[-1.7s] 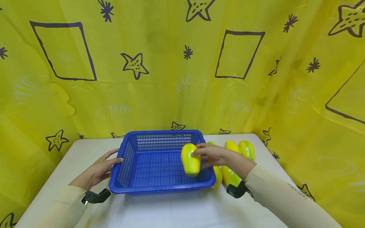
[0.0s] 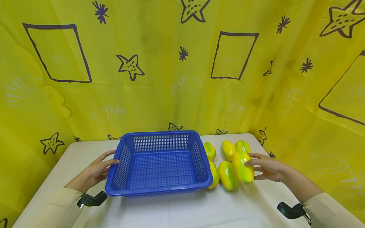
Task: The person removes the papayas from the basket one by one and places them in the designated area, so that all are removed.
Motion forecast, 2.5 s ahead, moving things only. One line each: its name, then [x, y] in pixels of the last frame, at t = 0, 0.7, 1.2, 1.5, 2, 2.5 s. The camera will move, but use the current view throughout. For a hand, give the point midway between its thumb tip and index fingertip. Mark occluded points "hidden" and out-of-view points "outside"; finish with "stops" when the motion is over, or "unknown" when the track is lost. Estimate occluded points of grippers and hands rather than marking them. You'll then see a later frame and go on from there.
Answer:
yellow-green papaya: [243, 167] [247, 174] stops
right hand: [251, 160] [253, 169] [251, 171] [250, 170] [251, 171] [256, 168]

